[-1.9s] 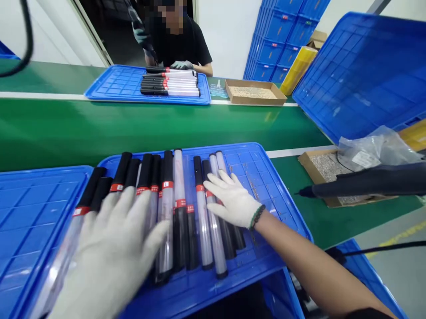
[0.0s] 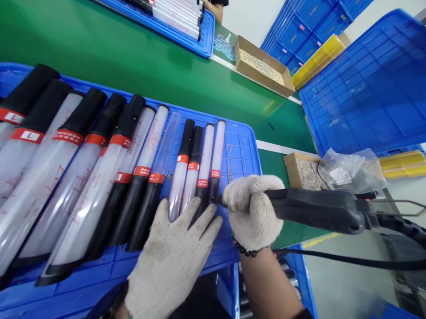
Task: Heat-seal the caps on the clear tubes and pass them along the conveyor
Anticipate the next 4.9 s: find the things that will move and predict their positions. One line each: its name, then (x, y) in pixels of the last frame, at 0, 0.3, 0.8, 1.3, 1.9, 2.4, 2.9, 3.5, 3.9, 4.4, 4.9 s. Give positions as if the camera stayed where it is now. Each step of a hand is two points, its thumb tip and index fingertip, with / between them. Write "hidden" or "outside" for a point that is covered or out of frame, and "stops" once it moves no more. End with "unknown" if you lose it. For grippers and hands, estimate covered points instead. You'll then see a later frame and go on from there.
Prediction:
dark grey corded electric screwdriver: (303, 206) (294, 201) (280, 199) (273, 204) (296, 255) (286, 240) (284, 245) (283, 127) (252, 113) (247, 110) (241, 106)
bunch of four clear tubes with black caps: (196, 173) (199, 172) (200, 170) (200, 173) (201, 176) (202, 174) (202, 173) (209, 173) stops
right hand: (251, 191)/(252, 198) (248, 186)/(249, 196) (239, 184)/(244, 195) (235, 189)/(239, 199) (247, 217)/(249, 222) (241, 211)/(244, 221) (234, 213)/(238, 219) (240, 115)/(248, 125) (228, 102)/(236, 110) (224, 100)/(233, 109) (215, 99)/(226, 107)

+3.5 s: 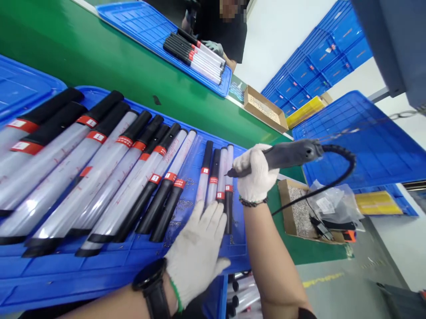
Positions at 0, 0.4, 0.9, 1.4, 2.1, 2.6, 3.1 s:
dark grey corded electric screwdriver: (278, 157) (259, 145) (257, 144) (254, 141) (245, 132) (240, 130) (244, 139)
left hand: (232, 262)/(224, 214) (235, 260)/(229, 215) (233, 259)/(227, 216) (231, 259)/(226, 215) (222, 259)/(218, 218) (218, 257)/(217, 219) (224, 262)/(224, 221)
right hand: (253, 146)/(256, 153) (243, 136)/(246, 141) (240, 134)/(244, 140) (235, 133)/(240, 138) (228, 122)/(231, 129) (219, 123)/(225, 128) (225, 130)/(229, 135)

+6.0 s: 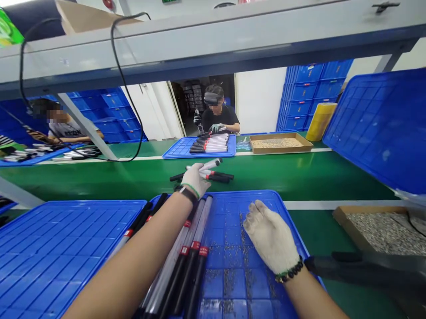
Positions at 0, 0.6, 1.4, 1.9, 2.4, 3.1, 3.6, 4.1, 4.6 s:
dark grey corded electric screwdriver: (373, 270) (373, 270) (349, 255) (308, 317) outside outside outside outside outside
bunch of four clear tubes with black caps: (202, 174) (154, 182) (154, 182) (154, 182) (154, 182) (154, 182) hidden hidden hidden
pair of clear tubes with black caps: (199, 249) (215, 256) (212, 277) (213, 282) (208, 280) (208, 282) (209, 277) stops
left hand: (207, 160)/(209, 162) (224, 310)/(229, 262) (231, 294)/(232, 288) (234, 296)/(237, 290) (227, 301)/(236, 275) (234, 308)/(241, 279) (235, 284)/(235, 282) stops
right hand: (261, 208)/(259, 204) (234, 242)/(229, 237) (280, 241)/(295, 242) (242, 303)/(252, 304) outside outside outside outside outside

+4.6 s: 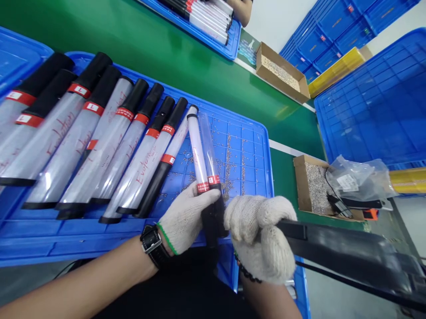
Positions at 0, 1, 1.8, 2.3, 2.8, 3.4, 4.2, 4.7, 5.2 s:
dark grey corded electric screwdriver: (323, 246) (261, 203) (264, 199) (289, 208) (302, 219) (347, 213) (315, 182) (316, 179) (318, 178)
pair of clear tubes with black caps: (208, 184) hidden hidden (224, 68) outside stops
bunch of three clear tubes with black caps: (152, 158) (152, 158) (152, 158) (152, 158) (152, 142) (207, 201) (204, 196) (205, 194) (204, 189)
left hand: (226, 191)/(216, 189) (242, 174)/(214, 140) (259, 185)/(241, 162) (231, 96)/(213, 100) (182, 165)/(185, 146) (192, 217)/(226, 198) (201, 214)/(222, 189) (202, 211)/(225, 189) (206, 203)/(213, 170)
right hand: (262, 226)/(265, 237) (223, 196)/(235, 189) (232, 192)/(235, 191) (269, 197)/(265, 189) (290, 217)/(278, 207) (356, 220)/(326, 198) (325, 177)/(293, 175) (318, 176)/(288, 175) (327, 175)/(294, 171)

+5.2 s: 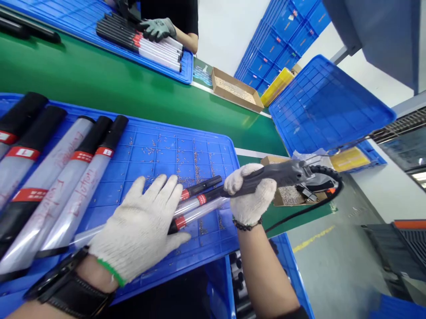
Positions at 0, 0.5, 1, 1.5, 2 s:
dark grey corded electric screwdriver: (268, 177) (245, 167) (247, 172) (282, 170) (285, 177)
bunch of three clear tubes with black caps: (173, 213) (169, 213) (171, 212) (180, 219) (182, 205)
left hand: (181, 227)/(183, 191) (181, 229)/(185, 191) (181, 228)/(183, 190) (181, 231)/(187, 202) (174, 215)/(186, 191)
right hand: (265, 175)/(247, 176) (240, 164)/(227, 167) (233, 169)/(226, 171) (275, 165)/(262, 167) (278, 170)/(273, 173)

